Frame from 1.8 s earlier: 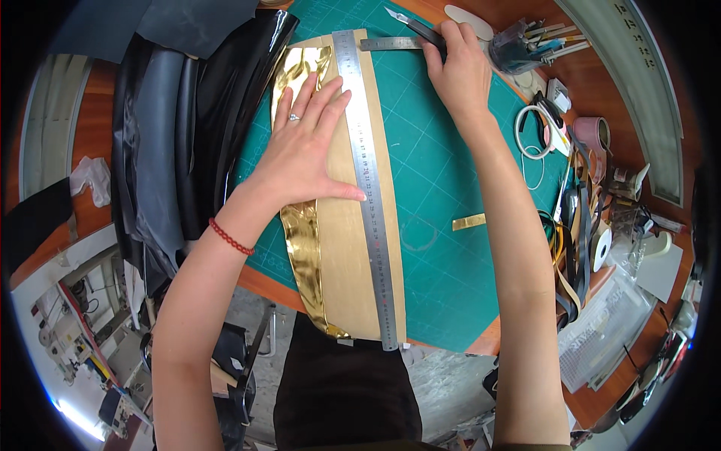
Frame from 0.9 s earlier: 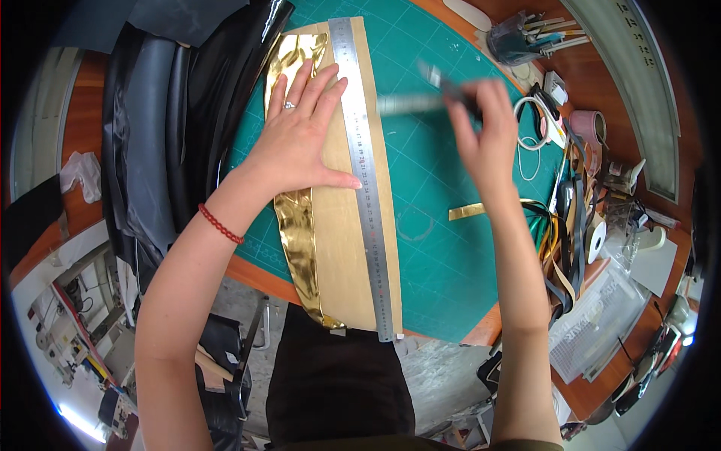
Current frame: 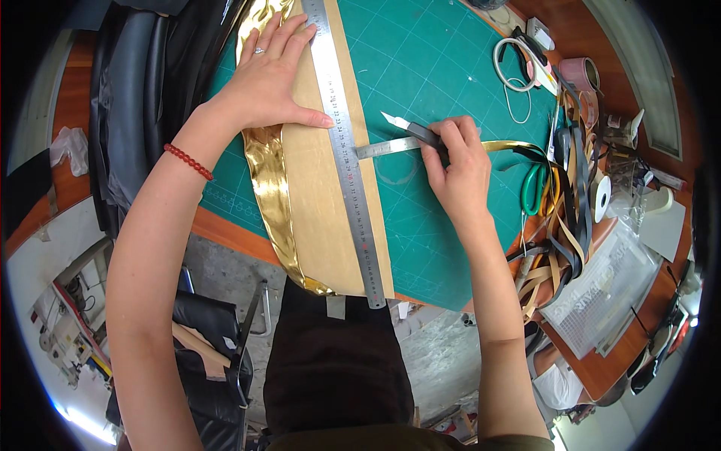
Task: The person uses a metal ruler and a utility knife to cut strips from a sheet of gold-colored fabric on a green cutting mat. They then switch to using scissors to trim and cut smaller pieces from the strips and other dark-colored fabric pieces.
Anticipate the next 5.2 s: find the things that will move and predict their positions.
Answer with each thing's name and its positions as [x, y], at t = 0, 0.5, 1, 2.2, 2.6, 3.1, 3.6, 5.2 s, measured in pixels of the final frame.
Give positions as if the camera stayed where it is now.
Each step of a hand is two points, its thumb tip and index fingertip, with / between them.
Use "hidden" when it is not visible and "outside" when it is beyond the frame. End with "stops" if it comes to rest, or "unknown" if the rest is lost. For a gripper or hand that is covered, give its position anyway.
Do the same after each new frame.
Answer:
gold fabric sheet with tan backing: [310, 158] [319, 151] [322, 156] [324, 177] [322, 182] [319, 161] [317, 161] [350, 167]
long metal ruler: [344, 147] [354, 129] [354, 126] [358, 142] [354, 140] [350, 137] [352, 141] [395, 183]
short metal ruler: [406, 144] [476, 112] stops
utility knife: [417, 131] outside outside [377, 169] [385, 232] [429, 70] [386, 101] [429, 333]
gold fabric strip: hidden hidden hidden hidden hidden hidden [368, 102] [410, 163]
left hand: [320, 120]/[310, 27] [332, 116]/[321, 15] [336, 115]/[323, 13] [356, 161]/[370, 86] [354, 167]/[370, 90] [348, 91]/[336, 36] [346, 76]/[331, 32] [348, 112]/[341, 65]
right hand: [429, 143]/[436, 132] [381, 9]/outside [349, 12]/outside [392, 222]/[391, 172] [397, 270]/[394, 229] [418, 100]/[428, 84] [360, 126]/[368, 135] [413, 328]/[432, 298]

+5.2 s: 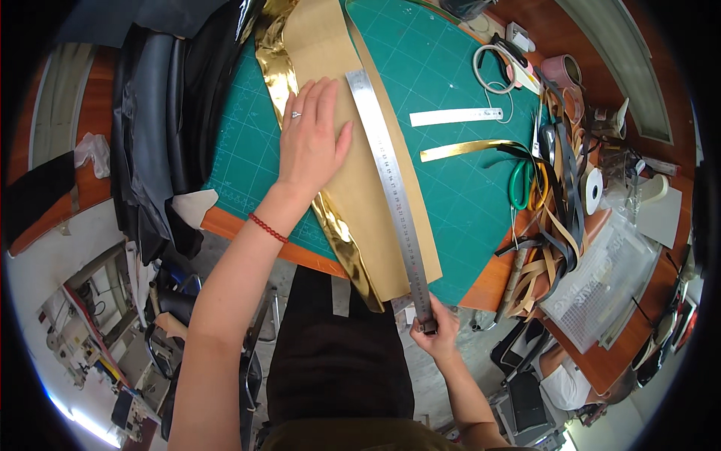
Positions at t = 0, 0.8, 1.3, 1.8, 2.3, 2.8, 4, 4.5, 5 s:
gold fabric sheet with tan backing: [347, 169] [359, 193] [359, 191] [360, 194] [359, 203] stops
long metal ruler: [392, 186] [391, 198] [396, 208] [399, 207] [398, 210] [400, 219] [403, 212] stops
short metal ruler: [455, 116] [455, 116] [455, 116] [458, 119] [446, 179] [440, 180] [489, 230] stops
utility knife: [428, 326] [421, 321] [469, 236] [475, 113] [464, 169] [455, 170] [391, 73] [408, 105] [390, 132]
gold fabric strip: [403, 147] [403, 147] [403, 147] [403, 147] [403, 147] [403, 147] [406, 160] [409, 170] [409, 170]
left hand: [343, 122]/[335, 81] [375, 145]/[359, 99] [373, 148]/[358, 99] [377, 151]/[362, 99] [375, 175]/[360, 96] [371, 171]/[364, 94] [379, 171]/[359, 94] stops
right hand: [413, 322]/[430, 291] [419, 321]/[429, 295] [482, 229]/[476, 212] [478, 127]/[482, 116] [467, 178]/[466, 167] [465, 180]/[463, 169] [389, 94]/[399, 92] [409, 126]/[409, 111] [405, 164]/[399, 128]

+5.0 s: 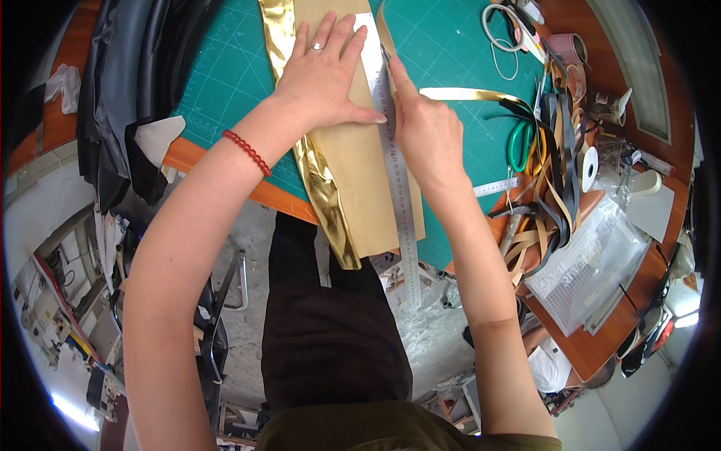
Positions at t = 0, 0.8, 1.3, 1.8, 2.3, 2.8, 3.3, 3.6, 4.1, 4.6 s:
gold fabric sheet with tan backing: [344, 141] [318, 95] [320, 99] [318, 86] [312, 73] [265, 92] [140, 111] [92, 76] hidden hidden
long metal ruler: [394, 158] [395, 158] [398, 166] [404, 179] [397, 158] [463, 186] [378, 68] [385, 54] stops
utility knife: [389, 68] [415, 180] [422, 225] [427, 278] [427, 296] [456, 321] [365, 188] [383, 164] [391, 175] [388, 166]
left hand: [373, 114]/[358, 27] [390, 175]/[407, 101] [392, 203]/[422, 164] [392, 205]/[419, 165] [332, 153]/[291, 108] [228, 204]/[225, 143] [32, 228]/[32, 176] unknown
right hand: [402, 103]/[399, 66] [418, 220]/[417, 179] [420, 251]/[419, 218] [421, 292]/[423, 267] [404, 280]/[415, 272] [421, 290]/[439, 281] [343, 186]/[355, 163] [365, 169]/[379, 151] [386, 173]/[396, 160] [385, 174]/[400, 163]

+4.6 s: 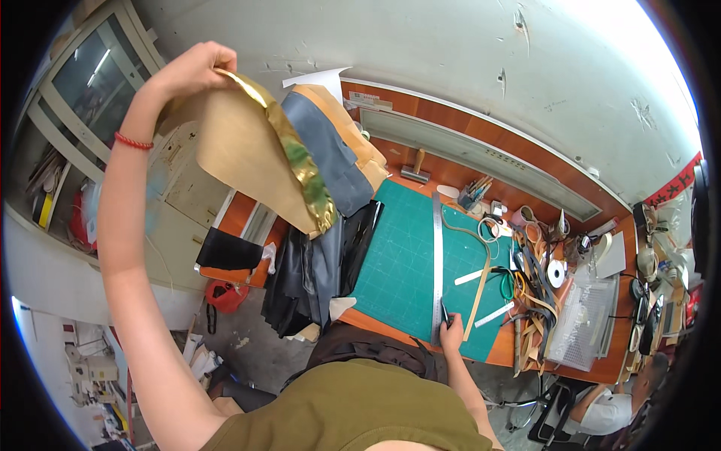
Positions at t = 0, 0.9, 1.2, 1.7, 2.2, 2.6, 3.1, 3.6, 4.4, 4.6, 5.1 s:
gold fabric sheet with tan backing: [259, 152] [320, 157] stops
long metal ruler: [437, 266] [438, 239] [441, 262] stops
utility knife: [445, 315] [427, 288] [415, 270] stops
gold fabric strip: [488, 259] [488, 259] [483, 268] [443, 292] [477, 325] [506, 331] [539, 306] [505, 344] [507, 324] [517, 322] [525, 341]
gold fabric strip: [471, 276] [471, 276] [471, 276] [471, 276] [471, 276] [492, 285] [489, 306] [485, 315] [478, 316] stops
left hand: [226, 85]/[217, 78] [292, 107]/[283, 81] [296, 212]/[306, 176] [430, 242]/[441, 249] [431, 256]/[440, 280] [459, 311]/[468, 319] [493, 328]/[492, 342] [476, 353]/[476, 363] [480, 326]/[486, 324] [487, 327]/[497, 325] [498, 341]/[495, 345]
right hand: [444, 323]/[450, 315] [421, 295]/[429, 292] [463, 280]/[477, 281] [427, 322]/[426, 323] [508, 300]/[509, 298] [503, 310]/[503, 310] [507, 327]/[490, 324] [502, 318]/[491, 324] [501, 349]/[501, 339] [495, 340]/[498, 328] [513, 327]/[513, 322]

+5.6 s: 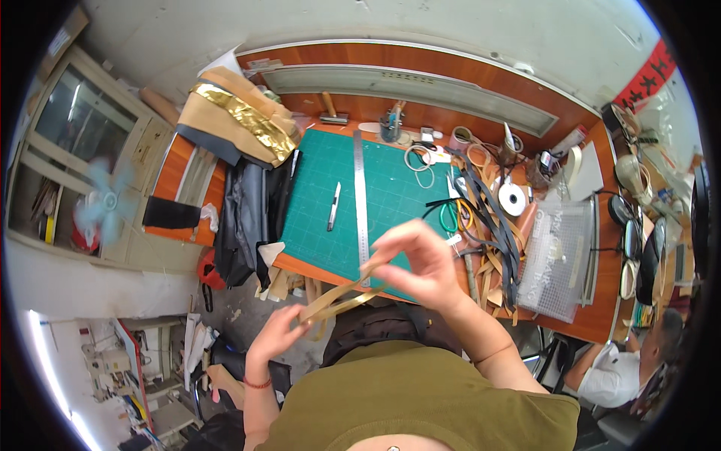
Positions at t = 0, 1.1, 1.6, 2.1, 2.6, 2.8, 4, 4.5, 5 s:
gold fabric strip: [332, 297] [309, 266] [346, 240] [354, 256] [328, 247] [329, 243] [330, 274] stops
gold fabric strip: [344, 306] [307, 276] [348, 246] [362, 258] [341, 249] [340, 245] [341, 275] stops
scissors with green and yellow handles: [453, 206] [455, 204] [397, 250] [390, 205] [356, 284] [355, 280] [403, 283] stops
left hand: [314, 325]/[310, 306] [307, 273]/[316, 281] [340, 247]/[342, 253] [353, 262]/[351, 267] [324, 251]/[326, 260] [324, 249]/[328, 259] [342, 275]/[339, 278] [342, 282]/[338, 281] [343, 284]/[337, 282]
right hand: [374, 272]/[377, 250] [454, 220]/[459, 213] [405, 286]/[401, 264] [358, 250]/[367, 231] [353, 313]/[359, 291] [352, 312]/[358, 290] [424, 308]/[432, 297] [425, 312]/[439, 289] [426, 311]/[446, 282]

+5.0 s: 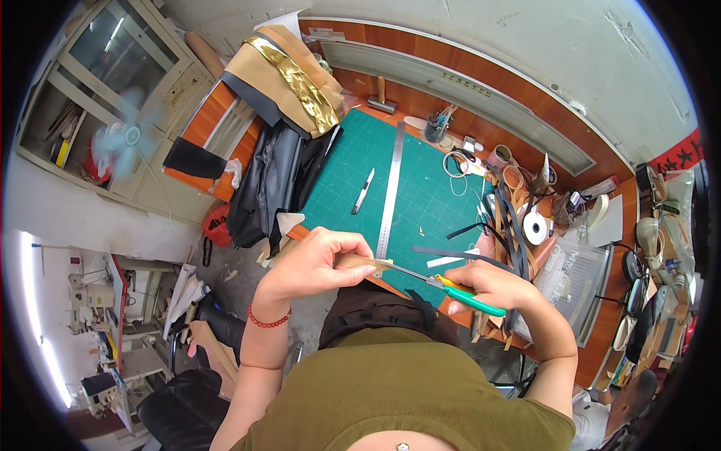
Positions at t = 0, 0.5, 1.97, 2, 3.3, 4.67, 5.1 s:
gold fabric strip: [360, 262] hidden [373, 228] [372, 225] [378, 153] [396, 157] [396, 157]
gold fabric strip: [363, 264] hidden [331, 288] [328, 289] [372, 157] [391, 161] [391, 161]
scissors with green and yellow handles: [436, 282] [435, 284] [469, 175] [467, 174] [453, 236] [437, 257] [437, 257]
dark gray fabric strip: [466, 255] [466, 255] [466, 255] [466, 255] [466, 255] [377, 276] [410, 233]
right hand: [445, 316]/[466, 291] [442, 319]/[466, 295] [453, 191]/[463, 180] [455, 187]/[465, 175] [467, 238]/[468, 229] [462, 250]/[470, 245] [481, 232]/[483, 223]

